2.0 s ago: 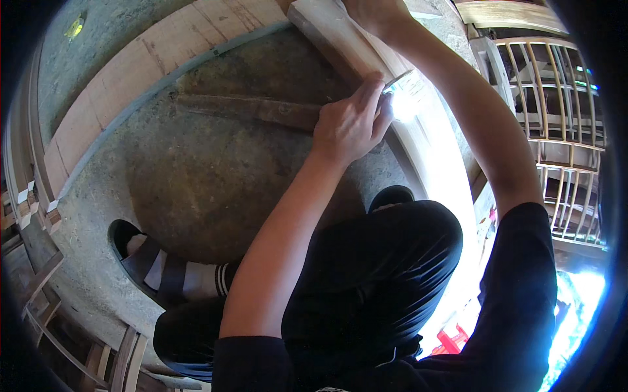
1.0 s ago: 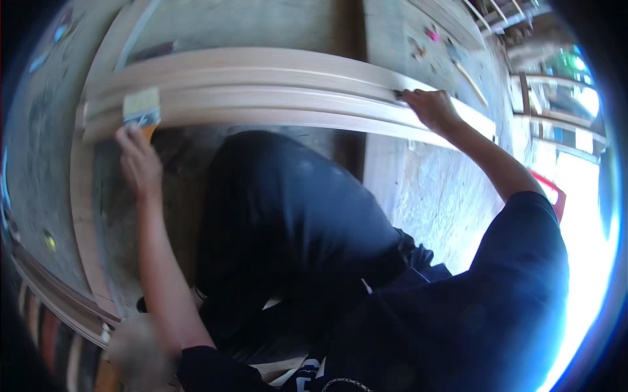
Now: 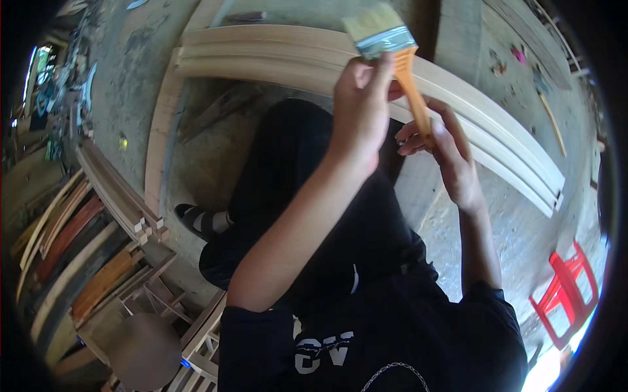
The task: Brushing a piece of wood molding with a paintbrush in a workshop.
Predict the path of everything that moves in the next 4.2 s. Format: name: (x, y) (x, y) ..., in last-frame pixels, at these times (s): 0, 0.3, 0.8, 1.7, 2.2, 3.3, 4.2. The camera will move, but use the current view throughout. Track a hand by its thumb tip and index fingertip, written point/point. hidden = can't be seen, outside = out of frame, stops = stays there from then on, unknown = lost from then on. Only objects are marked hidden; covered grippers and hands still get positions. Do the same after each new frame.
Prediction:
paintbrush with orange handle: (398, 56) (359, 49) (276, 42) (188, 53) (187, 41) (172, 68) (187, 42)
left hand: (392, 53)/(396, 59) (276, 66)/(260, 54) (245, 82)/(225, 75) (231, 89)/(211, 87) (235, 84)/(216, 80) (240, 81)/(220, 77) (248, 79)/(224, 70)
right hand: (437, 119)/(415, 109) (385, 43)/(403, 51) (187, 33)/(196, 18) (180, 45)/(190, 28) (179, 34)/(189, 20) (172, 62)/(184, 52) (185, 37)/(200, 23)

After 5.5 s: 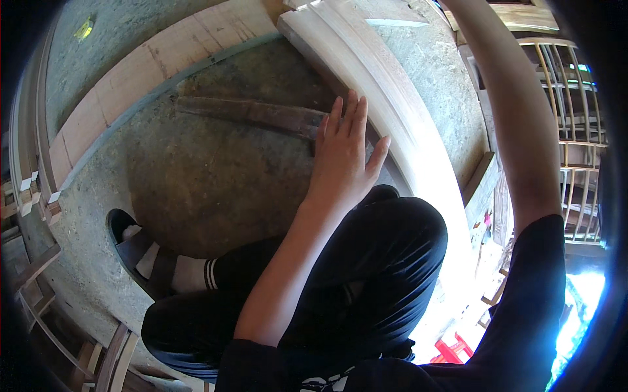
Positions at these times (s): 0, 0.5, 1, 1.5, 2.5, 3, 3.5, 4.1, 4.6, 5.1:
paintbrush with orange handle: hidden (335, 5) (346, 9) (340, 6) (289, 61) (456, 255) (422, 134) (419, 159) (415, 177) (418, 192)
right hand: outside outside (364, 1)/(383, 11) outside/(381, 6) (449, 149)/(434, 134) (488, 284)/(489, 279) (495, 229)/(485, 219) (468, 273)/(464, 276) (503, 244)/(494, 235) (492, 261)/(483, 259)

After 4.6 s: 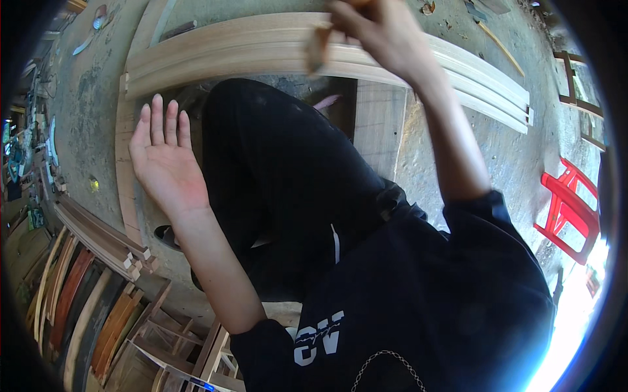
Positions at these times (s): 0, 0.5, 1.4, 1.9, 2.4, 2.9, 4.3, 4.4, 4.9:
paintbrush with orange handle: (323, 37) (347, 43) (354, 60) (358, 41) (390, 92) (390, 92) hidden hidden hidden
left hand: (140, 122)/(151, 107) (228, 78)/(234, 60) (214, 55)/(207, 50) (233, 71)/(233, 60) (152, 109)/(172, 78) outside (160, 178)/(167, 164) (160, 164)/(169, 149) (142, 196)/(147, 179)
right hand: (340, 6)/(338, 10) (382, 30)/(380, 39) (383, 60)/(389, 53) (363, 43)/(354, 35) (359, 90)/(344, 28) outside (202, 99)/(190, 83) (214, 86)/(198, 72) (220, 87)/(192, 82)

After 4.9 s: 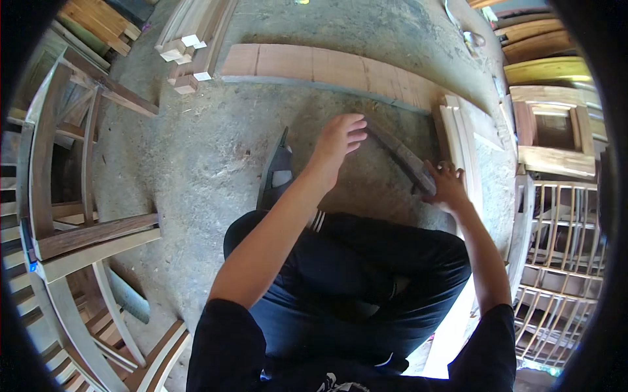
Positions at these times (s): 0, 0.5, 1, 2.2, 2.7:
dark tapered wooden stick: (400, 154) (361, 135) outside (312, 5) (368, 88)
yellow tape measure: (302, 2) (302, 2) (302, 2) (275, 35) (295, 33)
left hand: (358, 117)/(366, 119) (342, 104)/(355, 103) (350, 111)/(362, 112) (349, 113)/(363, 109) (349, 95)/(351, 96)
right hand: (430, 194)/(435, 164) (387, 170)/(406, 143) outside outside (381, 147)/(392, 125)

